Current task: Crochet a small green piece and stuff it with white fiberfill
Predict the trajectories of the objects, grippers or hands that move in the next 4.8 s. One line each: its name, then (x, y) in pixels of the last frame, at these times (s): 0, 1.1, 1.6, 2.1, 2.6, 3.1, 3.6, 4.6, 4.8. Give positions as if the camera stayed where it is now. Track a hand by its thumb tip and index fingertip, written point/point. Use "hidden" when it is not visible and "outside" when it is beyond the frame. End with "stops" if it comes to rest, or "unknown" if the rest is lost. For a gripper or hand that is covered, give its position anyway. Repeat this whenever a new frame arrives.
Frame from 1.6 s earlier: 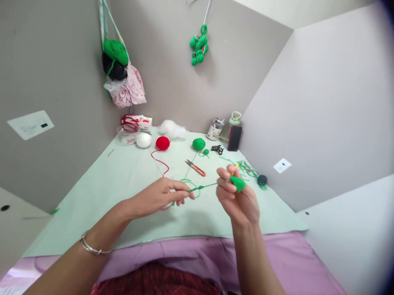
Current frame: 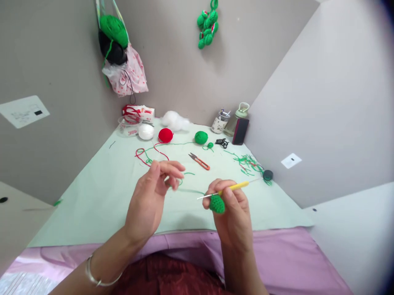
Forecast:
small green crochet piece: (217, 204) (201, 203) (199, 202) (192, 197) (185, 195) (188, 193) (189, 193) (186, 191) (191, 195)
yellow-handled crochet hook: (234, 188) (230, 194) (224, 199) (227, 188) (208, 229) (225, 197) (221, 193) (232, 203) (224, 194)
green yarn strand: (188, 190) (183, 188) (187, 181) (185, 182) (181, 181) stops
left hand: (157, 157)/(181, 180) (192, 198)/(202, 202) (202, 201)/(200, 175) (192, 196)/(193, 177) (193, 195)/(189, 181) (192, 191)/(190, 172) (192, 190)/(193, 175) (190, 189)/(190, 173) (194, 192)/(192, 174)
right hand: (225, 186)/(217, 194) (216, 191)/(207, 193) (204, 195)/(198, 194) (217, 185)/(206, 189) (195, 205)/(187, 196) (203, 192)/(195, 190) (207, 189)/(199, 189) (209, 195)/(201, 191) (207, 191)/(198, 191)

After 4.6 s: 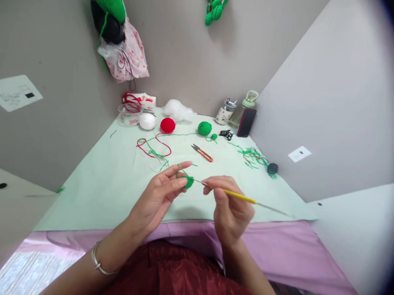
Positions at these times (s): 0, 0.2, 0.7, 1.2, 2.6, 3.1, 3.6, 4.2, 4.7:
small green crochet piece: (188, 182) (193, 186) (191, 185) (190, 184) (194, 186) (188, 186) (193, 184) (195, 186) (188, 185)
yellow-handled crochet hook: (238, 196) (230, 186) (232, 184) (236, 186) (230, 177) (211, 217) (230, 189) (232, 183) (225, 210)
left hand: (193, 180)/(193, 164) (196, 183)/(195, 165) (193, 181)/(194, 167) (192, 183)/(193, 169) (195, 185)/(197, 169) (196, 186)/(193, 166) (199, 183)/(196, 164) (196, 184)/(198, 170) (195, 186)/(193, 168)
right hand: (213, 187)/(204, 183) (211, 182)/(201, 182) (213, 181)/(205, 180) (215, 184)/(205, 182) (219, 176)/(208, 178) (199, 194)/(190, 188) (206, 185)/(198, 181) (213, 179)/(203, 179) (202, 194)/(192, 187)

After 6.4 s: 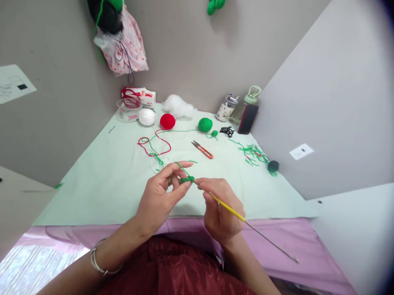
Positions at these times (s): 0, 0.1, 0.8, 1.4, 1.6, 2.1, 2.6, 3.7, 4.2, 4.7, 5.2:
small green crochet piece: (188, 179) (190, 182) (192, 183) (194, 185) (194, 186) (189, 180) (190, 190) (189, 181) (195, 185) (192, 188) (194, 188)
yellow-handled crochet hook: (227, 207) (219, 210) (208, 213) (231, 176) (235, 177) (241, 188) (209, 213) (233, 201) (231, 181) (233, 175) (208, 214)
green yarn strand: (182, 169) (185, 169) (190, 169) (188, 171) (187, 171) (184, 169) (190, 170) (184, 171) (188, 170) (188, 172) (191, 169)
left hand: (192, 181)/(192, 167) (197, 182)/(194, 165) (197, 177)/(198, 164) (195, 181)/(198, 170) (195, 181)/(197, 168) (193, 177)/(195, 165) (196, 177)/(198, 166) (194, 181)/(194, 168) (196, 179)/(197, 164) (196, 185)/(201, 168) (196, 175)/(197, 163)
right hand: (206, 193)/(195, 186) (200, 193)/(191, 185) (201, 188)/(192, 183) (220, 174)/(210, 176) (223, 177)/(210, 179) (215, 183)/(205, 179) (201, 189)/(192, 183) (208, 189)/(198, 183) (216, 178)/(206, 178) (226, 172)/(217, 176) (201, 188)/(192, 181)

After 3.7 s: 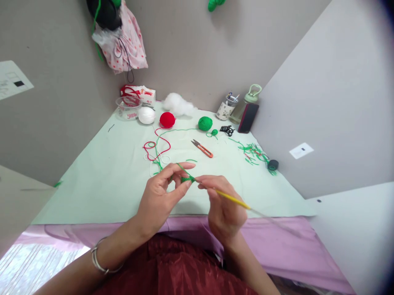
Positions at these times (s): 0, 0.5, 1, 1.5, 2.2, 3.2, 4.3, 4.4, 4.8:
small green crochet piece: (188, 179) (194, 184) (191, 187) (193, 187) (197, 187) (188, 180) stops
yellow-handled crochet hook: (232, 199) (230, 179) (232, 174) (207, 212) (225, 179) (235, 197) (228, 181) (225, 182) (232, 175)
right hand: (207, 188)/(197, 182) (215, 177)/(205, 177) (225, 171)/(217, 175) (200, 186)/(191, 180) (211, 174)/(202, 174) (208, 189)/(197, 183) (212, 178)/(203, 177) (210, 177)/(201, 175) (221, 174)/(209, 176)

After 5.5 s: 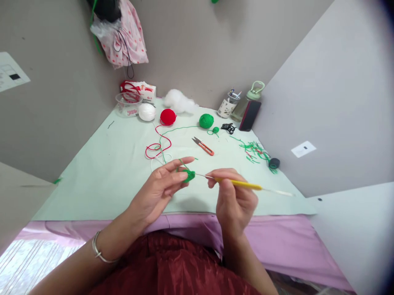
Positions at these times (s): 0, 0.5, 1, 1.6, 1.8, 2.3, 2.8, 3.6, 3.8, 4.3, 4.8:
small green crochet piece: (189, 175) (189, 176) (193, 181) (191, 187) (192, 179) (188, 175) (194, 180) (195, 182) (190, 176) (195, 182) (193, 181)
yellow-handled crochet hook: (240, 184) (231, 192) (232, 173) (213, 211) (237, 179) (240, 184) (233, 171) (229, 179) (220, 196) (227, 177) (234, 175)
right hand: (218, 179)/(208, 176) (210, 181)/(203, 176) (221, 172)/(209, 174) (202, 187)/(194, 181) (220, 177)/(208, 176) (217, 178)/(208, 174) (223, 170)/(212, 174) (214, 175)/(204, 175) (201, 182)/(193, 176) (212, 173)/(204, 173) (221, 175)/(209, 176)

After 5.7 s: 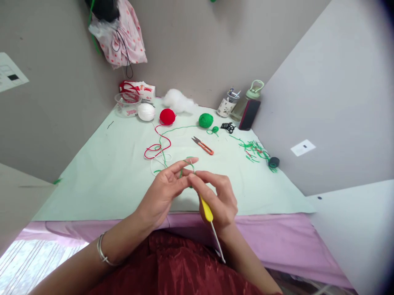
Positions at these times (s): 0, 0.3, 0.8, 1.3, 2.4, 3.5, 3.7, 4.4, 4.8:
yellow-handled crochet hook: (206, 208) (229, 175) (236, 174) (243, 187) (233, 173) (211, 209) (239, 180) (236, 188) (239, 182)
right hand: (201, 184)/(193, 178) (217, 174)/(207, 174) (223, 173)/(211, 175) (218, 181)/(208, 177) (222, 172)/(210, 175) (202, 186)/(197, 178) (219, 177)/(210, 174) (213, 184)/(203, 179) (221, 179)/(209, 176)

